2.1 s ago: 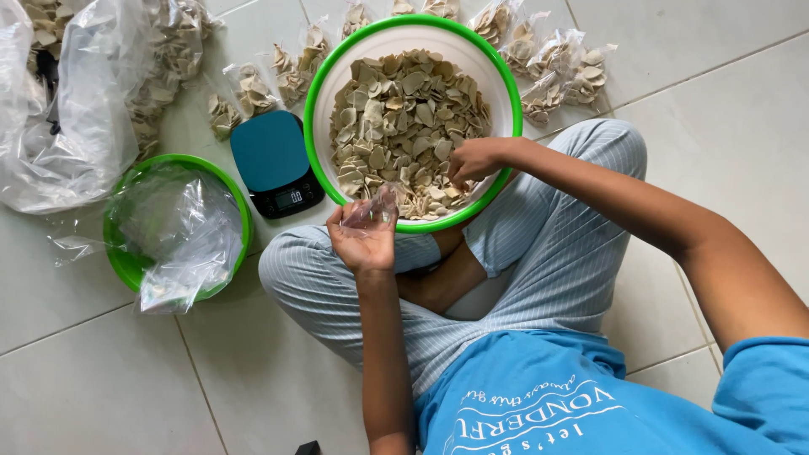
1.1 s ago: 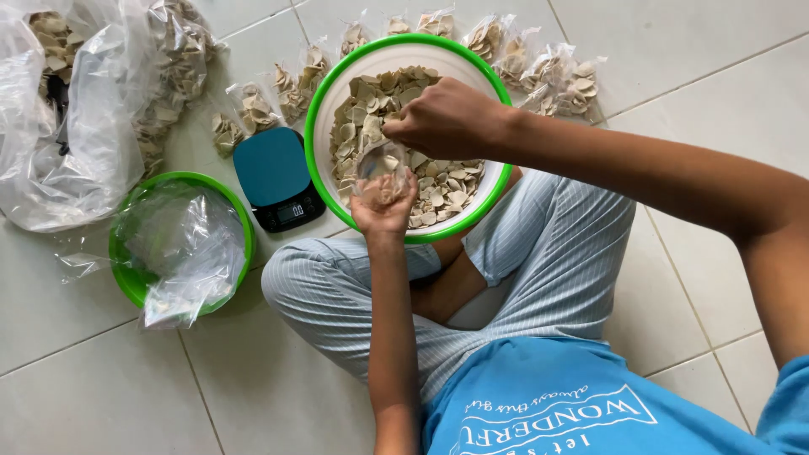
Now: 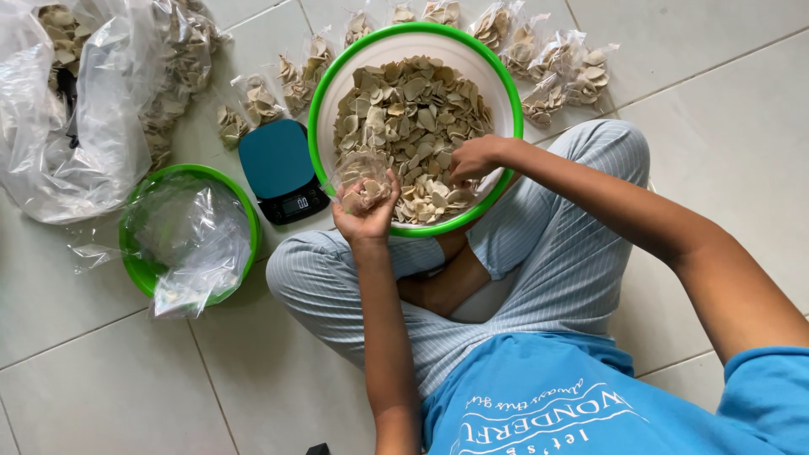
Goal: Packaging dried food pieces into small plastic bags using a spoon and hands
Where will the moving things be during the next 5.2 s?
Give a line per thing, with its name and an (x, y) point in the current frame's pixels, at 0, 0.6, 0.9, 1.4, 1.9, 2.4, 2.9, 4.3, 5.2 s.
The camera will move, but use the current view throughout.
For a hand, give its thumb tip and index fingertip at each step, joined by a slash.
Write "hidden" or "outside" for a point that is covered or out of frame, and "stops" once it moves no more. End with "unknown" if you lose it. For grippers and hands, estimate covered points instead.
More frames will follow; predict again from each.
metal spoon: hidden (435, 153) (384, 135) (437, 156) (440, 152) (443, 148) (446, 143) (447, 125) (446, 141)
small clear plastic bag: (362, 183) (375, 168) (392, 167) (359, 175) (363, 176) (364, 176) (376, 171) stops
left hand: (342, 183)/(356, 196) (355, 174)/(371, 167) (368, 176)/(387, 153) (339, 180)/(359, 168) (345, 182)/(362, 171) (348, 179)/(364, 171) (355, 181)/(377, 164) (349, 186)/(370, 175) (352, 182)/(372, 169)
right hand: (457, 184)/(468, 188) (447, 123)/(470, 132) (412, 102)/(438, 116) (459, 153)/(461, 153) (457, 182)/(461, 182) (462, 178)/(475, 180) (451, 127)/(468, 140) (480, 136)/(471, 127) (462, 122)/(470, 136)

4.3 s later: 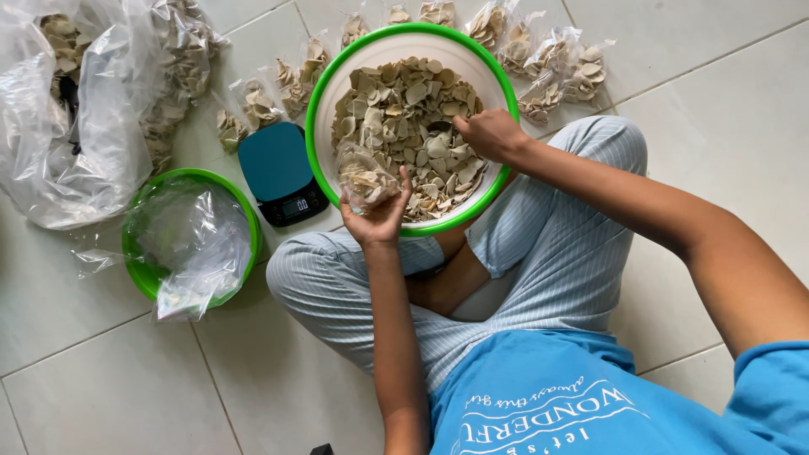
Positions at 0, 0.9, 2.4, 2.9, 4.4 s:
metal spoon: (445, 126) (443, 143) hidden hidden hidden
small clear plastic bag: (368, 179) (372, 178) (282, 151) (283, 157) (287, 159)
left hand: (347, 188)/(368, 177) (351, 184)/(371, 171) (256, 158)/(258, 155) (259, 153)/(261, 155) (284, 151)/(256, 152)
right hand: (478, 137)/(469, 128) (459, 123)/(467, 137) (474, 157)/(479, 156) stops

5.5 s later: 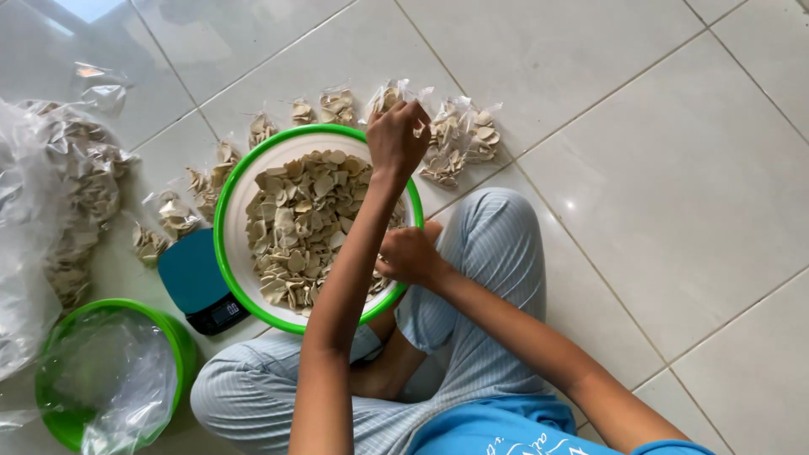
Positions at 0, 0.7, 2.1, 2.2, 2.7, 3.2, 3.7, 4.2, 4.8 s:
small clear plastic bag: hidden hidden (111, 374) (156, 349) (284, 388) (277, 331) (319, 322) (344, 357) (336, 344)
small clear plastic bag: hidden hidden (111, 374) (156, 349) (276, 396) (158, 410) (89, 411) hidden hidden
left hand: (425, 128)/(423, 125) (351, 166)/(347, 160) (110, 377)/(105, 396) (175, 368)/(160, 382) (299, 405)/(271, 367) (174, 412)/(175, 399) (147, 377)/(117, 383) (327, 332)/(319, 339) (314, 335)/(322, 336)
right hand: (375, 258)/(390, 257) (371, 252)/(374, 248) (347, 289)/(341, 288) (307, 335)/(297, 306) (290, 349)/(285, 338) (310, 348)/(304, 336) (347, 344)/(343, 332) (374, 320)/(346, 318) (329, 363)/(330, 342)

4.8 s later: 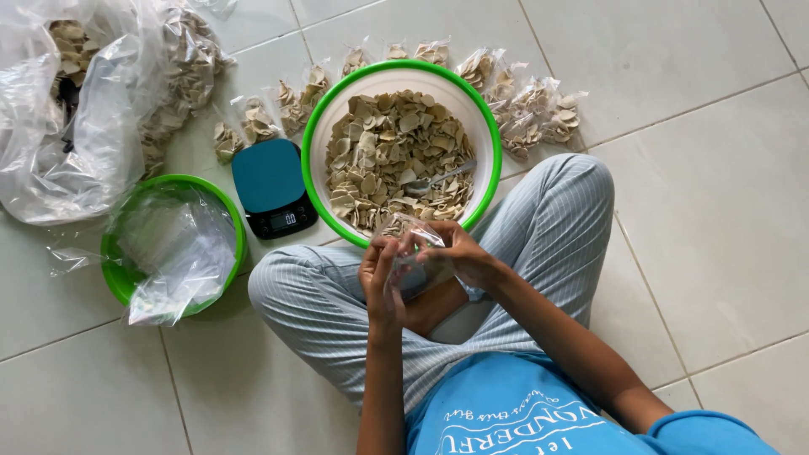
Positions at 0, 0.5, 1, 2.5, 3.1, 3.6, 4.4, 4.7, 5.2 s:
metal spoon: (434, 181) (434, 181) (425, 183) (432, 168) hidden hidden (391, 157) (369, 166) (435, 168)
small clear plastic bag: (411, 250) (393, 238) (346, 236) (372, 254) (360, 256) (359, 248) (366, 204) (371, 199) (352, 220)
left hand: (389, 239)/(393, 244) (316, 248)/(348, 208) (318, 224)/(328, 242) (350, 241)/(354, 254) (338, 245)/(343, 259) (338, 241)/(342, 251) (353, 200)/(352, 206) (351, 198)/(354, 207) (334, 214)/(339, 227)
right hand: (407, 260)/(411, 243) (425, 281)/(384, 220) (445, 194)/(438, 179) (456, 170)/(444, 166) (443, 203)/(442, 202) (439, 208)/(439, 206) (414, 144)/(411, 151) (394, 157)/(398, 152) (455, 176)/(445, 167)

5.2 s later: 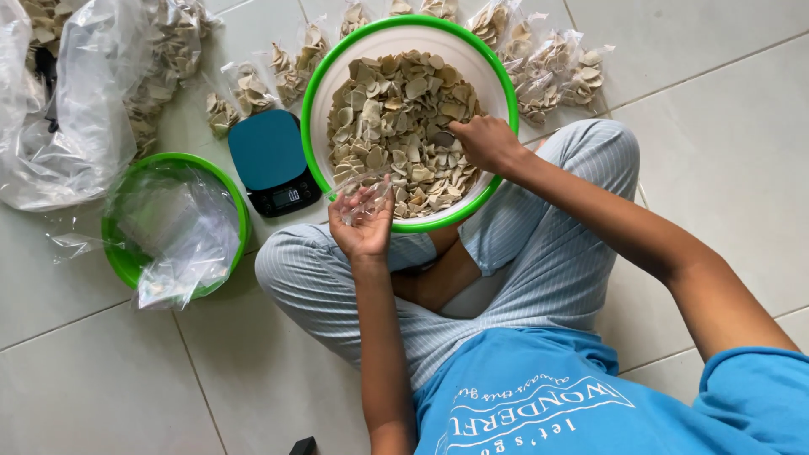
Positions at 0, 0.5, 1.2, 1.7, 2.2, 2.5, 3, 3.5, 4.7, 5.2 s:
metal spoon: (445, 136) hidden hidden (381, 154) hidden hidden hidden hidden (405, 111) hidden
small clear plastic bag: (360, 198) (372, 196) (363, 187) (387, 180) (370, 166) (362, 166) (363, 173) (361, 176) (380, 158) (370, 165)
left hand: (341, 193)/(347, 206) (350, 194)/(354, 211) (344, 181)/(350, 193) (368, 167)/(379, 184) (344, 160)/(354, 181) (342, 160)/(351, 178) (339, 168)/(344, 185) (339, 170)/(345, 185) (350, 167)/(361, 172) (343, 177)/(354, 175)
right hand: (467, 145)/(456, 136) (442, 180)/(438, 177) (447, 160)/(444, 155) (419, 145)/(414, 148) (441, 137)/(436, 134) (463, 152)/(467, 149) (456, 172)/(463, 165) (456, 188)/(454, 189) (442, 114)/(447, 110) (466, 167)/(467, 165)

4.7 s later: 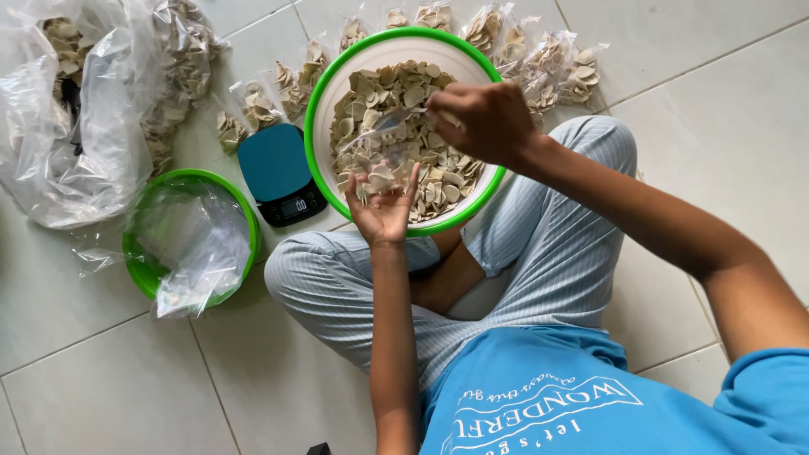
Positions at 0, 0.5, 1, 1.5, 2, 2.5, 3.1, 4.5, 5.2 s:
metal spoon: (398, 118) hidden hidden hidden (388, 128) (412, 105) hidden (389, 126) (391, 113)
left hand: (347, 174)/(359, 179) (343, 184)/(353, 182) (344, 183)/(353, 179) (344, 184)/(353, 179) (347, 185)/(356, 174) (351, 188)/(348, 168) (350, 188)/(346, 167) (357, 186)/(354, 164) (367, 186)/(351, 163)
right hand: (434, 118)/(439, 115) (464, 170)/(465, 169) (457, 187)/(458, 188) (446, 181)/(450, 188) (398, 114)/(401, 115) (441, 99)/(449, 109) (456, 184)/(440, 184) (414, 124)/(414, 124) (425, 114)/(427, 111)

